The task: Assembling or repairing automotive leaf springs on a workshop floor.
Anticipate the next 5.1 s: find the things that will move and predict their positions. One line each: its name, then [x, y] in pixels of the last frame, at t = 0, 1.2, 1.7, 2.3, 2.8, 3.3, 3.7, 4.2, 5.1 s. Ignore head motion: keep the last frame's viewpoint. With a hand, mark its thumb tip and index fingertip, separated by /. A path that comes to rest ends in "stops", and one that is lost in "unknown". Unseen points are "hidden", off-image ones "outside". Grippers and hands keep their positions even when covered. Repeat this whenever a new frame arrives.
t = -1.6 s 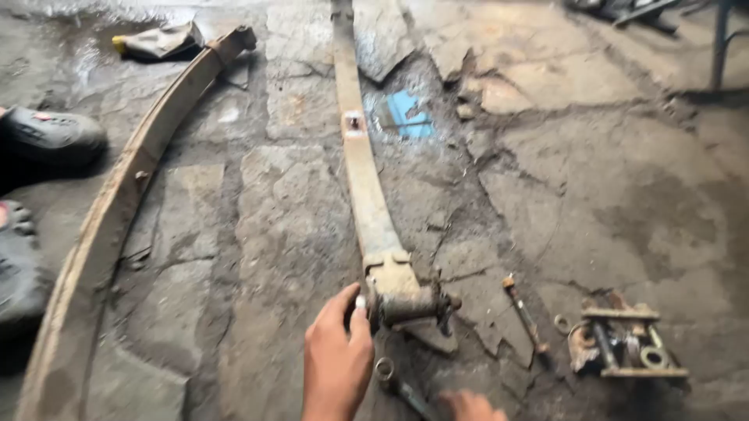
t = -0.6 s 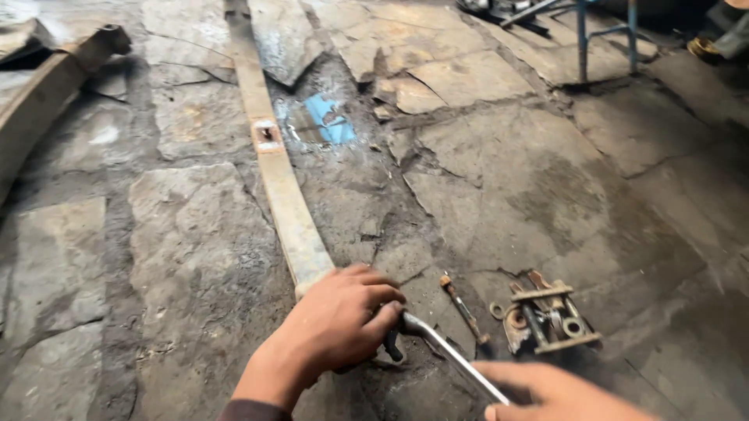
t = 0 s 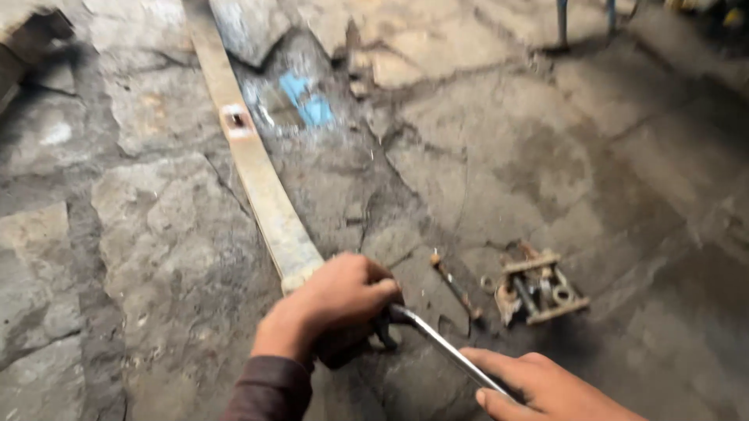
long steel ring spanner: [454, 354] [422, 342] [456, 343] [404, 352] [412, 355] [447, 350] [491, 356] [407, 351] [480, 362]
left hand: [390, 290]/[385, 293] [416, 306]/[409, 296] [411, 297]/[408, 289] [399, 304]/[400, 297] [395, 297]/[397, 289] [400, 289]/[398, 286] [397, 272]/[386, 287] [390, 302]/[387, 295] [383, 287]/[380, 290]
right hand: [486, 399]/[464, 354] [437, 376]/[440, 367] [485, 378]/[489, 388] [416, 404]/[426, 387] [432, 402]/[435, 384] [490, 411]/[494, 390] outside/[538, 380] [432, 398]/[436, 373] outside/[549, 409]

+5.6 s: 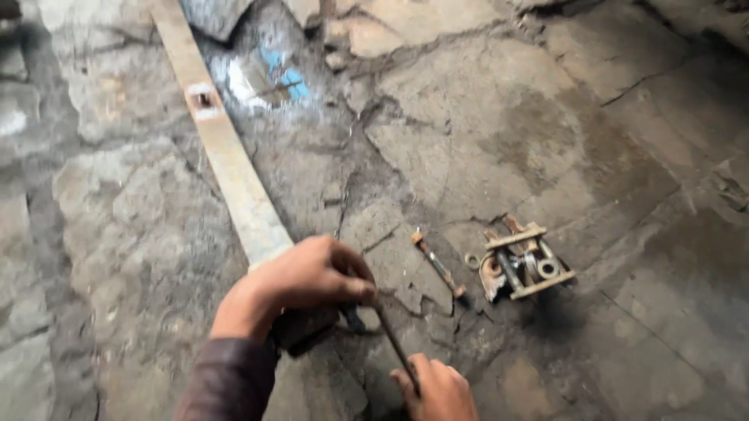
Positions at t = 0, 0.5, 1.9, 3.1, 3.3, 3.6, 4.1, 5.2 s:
long steel ring spanner: [396, 345] [396, 344] [392, 344] [399, 340] [399, 339] [431, 343] [396, 344] [395, 343]
left hand: [366, 295]/[365, 287] [371, 294]/[369, 284] [361, 292]/[359, 286] [357, 297]/[358, 290] [368, 299]/[361, 290] [363, 268]/[357, 270] [364, 298]/[360, 289] [359, 280]/[355, 276]

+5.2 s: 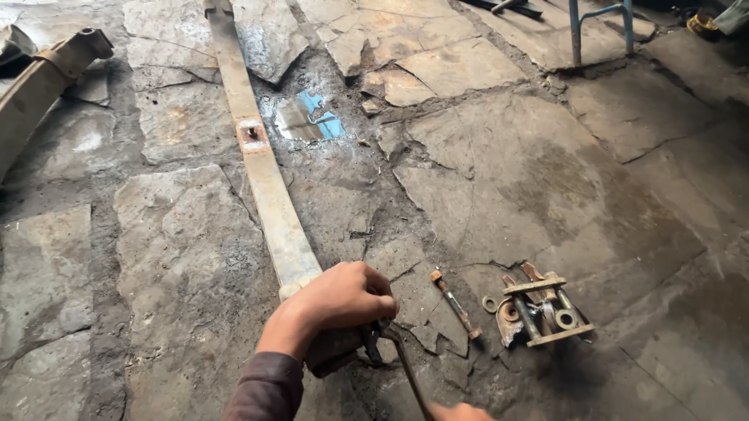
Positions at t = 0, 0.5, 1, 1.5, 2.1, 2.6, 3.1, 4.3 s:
long steel ring spanner: [411, 377] [414, 371] [416, 371] [441, 389] [428, 379] [425, 373] [456, 374] [435, 390]
left hand: [389, 305]/[384, 302] [391, 326]/[392, 310] [393, 327]/[395, 308] [399, 304]/[395, 302] [390, 277]/[381, 302] [390, 314]/[394, 304] [383, 293]/[377, 295] [378, 312]/[381, 304]
right hand: outside/[439, 412] [425, 413]/[434, 404] [441, 420]/[440, 416] outside outside outside/[431, 412] outside outside

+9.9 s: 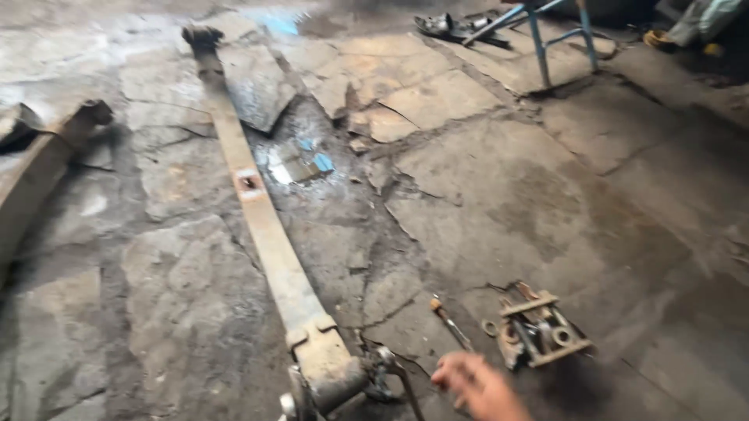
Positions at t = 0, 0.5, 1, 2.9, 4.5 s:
long steel ring spanner: [408, 392] hidden hidden [421, 407] [424, 410]

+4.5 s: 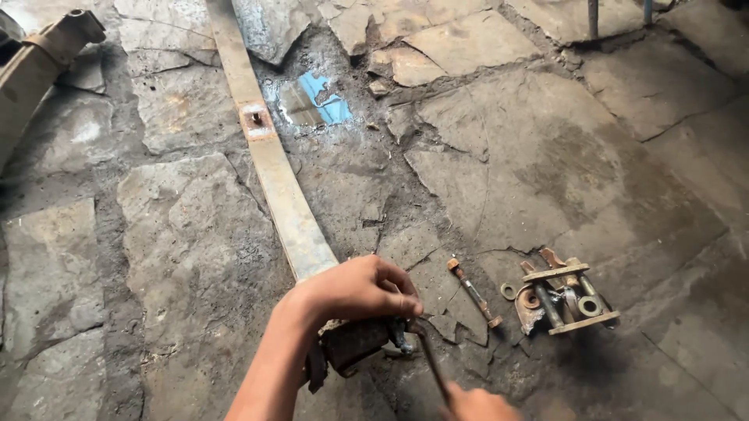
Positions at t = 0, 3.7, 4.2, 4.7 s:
long steel ring spanner: [433, 365] hidden [456, 363] [445, 356]
left hand: [417, 312]/[410, 309] [427, 296]/[409, 304] [424, 286]/[393, 296] [421, 311]/[411, 300]

